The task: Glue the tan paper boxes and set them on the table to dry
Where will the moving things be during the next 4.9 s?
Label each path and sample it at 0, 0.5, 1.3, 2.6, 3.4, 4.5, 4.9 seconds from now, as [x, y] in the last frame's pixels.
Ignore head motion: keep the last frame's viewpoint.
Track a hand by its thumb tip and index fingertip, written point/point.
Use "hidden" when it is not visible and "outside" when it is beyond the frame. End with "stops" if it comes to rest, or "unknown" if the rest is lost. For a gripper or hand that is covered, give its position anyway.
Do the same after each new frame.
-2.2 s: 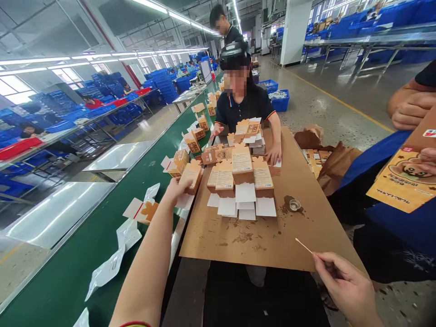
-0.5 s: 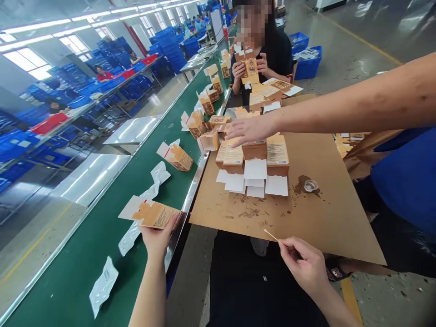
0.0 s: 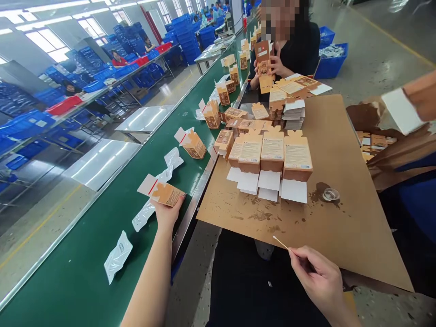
cotton swab: [281, 243] [302, 244] [327, 195] [322, 231] [327, 232] [269, 227] [287, 236]
tan paper box: [163, 193] [182, 172] stops
tan paper box: [223, 143] [223, 143] [209, 153] [208, 209] [199, 154] stops
tan paper box: [251, 152] [251, 152] [251, 152] [251, 152] [250, 153] [231, 210] [233, 212]
left hand: [184, 196]/[163, 192] [201, 155]/[196, 149] [203, 149]/[195, 142] [202, 209]/[190, 190] [250, 157]/[243, 162] [245, 218]/[227, 206] [243, 219]/[220, 207]
right hand: [289, 252]/[291, 264] [312, 254]/[309, 264] [334, 200]/[337, 209] [329, 238]/[325, 244] [334, 237]/[329, 245] [278, 234]/[273, 244] [297, 242]/[292, 257]

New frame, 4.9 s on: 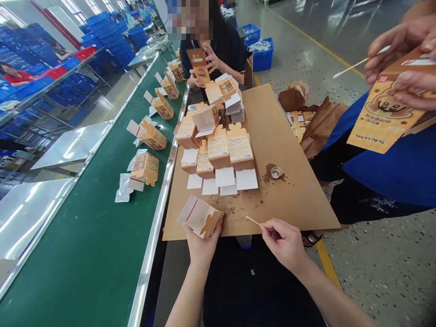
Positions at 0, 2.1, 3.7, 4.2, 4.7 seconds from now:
cotton swab: [254, 222] [268, 220] [262, 222] [268, 220] [276, 219]
tan paper box: [202, 218] [141, 121] stops
tan paper box: [204, 118] [170, 190] hidden [109, 184] [109, 184]
tan paper box: [187, 131] [187, 131] [187, 131] [187, 131] [150, 153]
left hand: [217, 220]/[192, 217] [178, 192]/[177, 180] unknown
right hand: [262, 224]/[263, 238] [275, 225]/[273, 235] [270, 226]/[272, 238] [277, 226]/[277, 236] [285, 225]/[284, 236]

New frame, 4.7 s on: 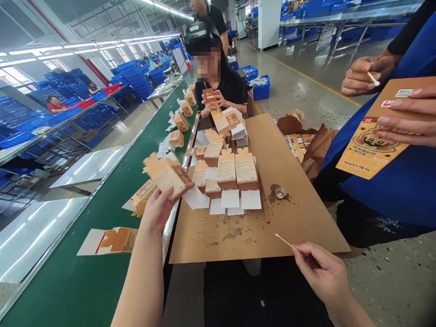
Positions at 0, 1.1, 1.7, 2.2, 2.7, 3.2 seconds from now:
cotton swab: [284, 241] [262, 238] [271, 237] [286, 234] [284, 239] [257, 243]
tan paper box: [169, 175] [214, 230] [147, 241] [127, 231] stops
tan paper box: hidden [200, 181] [200, 181] [200, 181] [196, 200] [189, 231]
left hand: [179, 196]/[178, 188] [227, 239]/[208, 234] [169, 243]/[152, 237] unknown
right hand: [293, 247]/[294, 260] [272, 243]/[271, 257] [280, 241]/[282, 255] [293, 241]/[295, 251] [293, 244]/[293, 257] [267, 247]/[267, 262]

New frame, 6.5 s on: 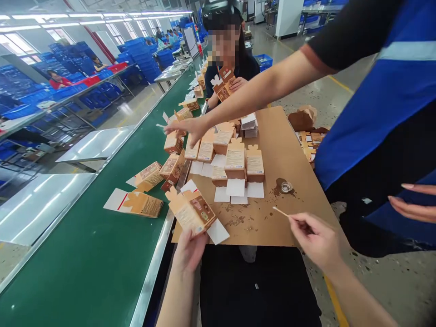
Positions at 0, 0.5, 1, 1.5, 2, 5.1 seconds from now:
cotton swab: [281, 212] [231, 234] [256, 229] [257, 235] [270, 224] [280, 222]
tan paper box: [192, 209] [203, 204] [209, 211] [216, 217] hidden [162, 158]
left hand: [191, 224]/[198, 209] [210, 214]/[202, 208] unknown
right hand: [290, 217]/[288, 225] [238, 235]/[239, 248] [264, 235]/[263, 247] [266, 239]/[265, 253] [278, 230]/[278, 240] [288, 227]/[288, 238]

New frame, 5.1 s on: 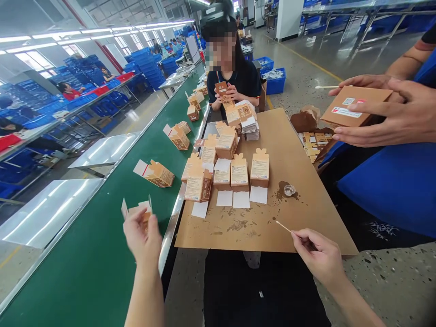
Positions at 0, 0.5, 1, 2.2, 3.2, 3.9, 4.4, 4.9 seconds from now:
cotton swab: [283, 227] [317, 219] [306, 198] [294, 190] [258, 230] [277, 231] [281, 227] [291, 229]
tan paper box: hidden [147, 201] [145, 190] stops
tan paper box: [198, 184] [198, 184] [198, 185] [207, 219] [215, 221] [130, 229] [155, 171] [155, 171]
tan paper box: hidden hidden [191, 172] [191, 172] [191, 172] [191, 172] [191, 172] [181, 193]
right hand: [292, 232]/[292, 244] [325, 228]/[325, 235] [313, 203]/[314, 213] [297, 192]/[302, 198] [267, 235]/[265, 247] [285, 236]/[285, 245] [288, 232]/[288, 242] [299, 236]/[298, 245]

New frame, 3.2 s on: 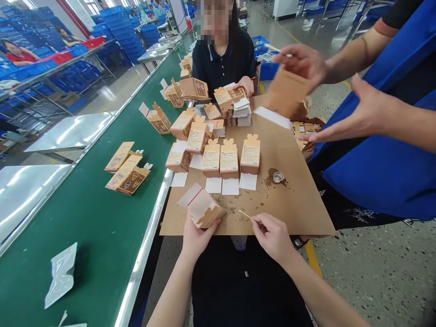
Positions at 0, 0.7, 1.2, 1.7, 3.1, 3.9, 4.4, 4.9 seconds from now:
cotton swab: [246, 215] [264, 216] [268, 212] [277, 214] [253, 217] [264, 213] [268, 216] [251, 224]
tan paper box: [203, 207] [100, 218] [123, 146] stops
tan paper box: [178, 156] [178, 156] [178, 156] [166, 178] [150, 210] [118, 186] stops
tan paper box: [198, 135] [198, 135] [198, 135] [198, 135] [198, 135] [198, 135] [200, 138] [181, 198]
left hand: [218, 219]/[204, 208] [150, 214]/[123, 219] [142, 195]/[131, 195] [168, 193]/[161, 195] [176, 213]/[151, 211] [144, 200]/[102, 204] [199, 146]/[194, 147] [195, 205]/[189, 192]
right hand: [255, 219]/[252, 231] [271, 220]/[271, 228] [275, 216]/[274, 225] [285, 220]/[283, 227] [259, 220]/[259, 231] [271, 218]/[272, 228] [274, 220]/[274, 229] [259, 226]/[259, 238]

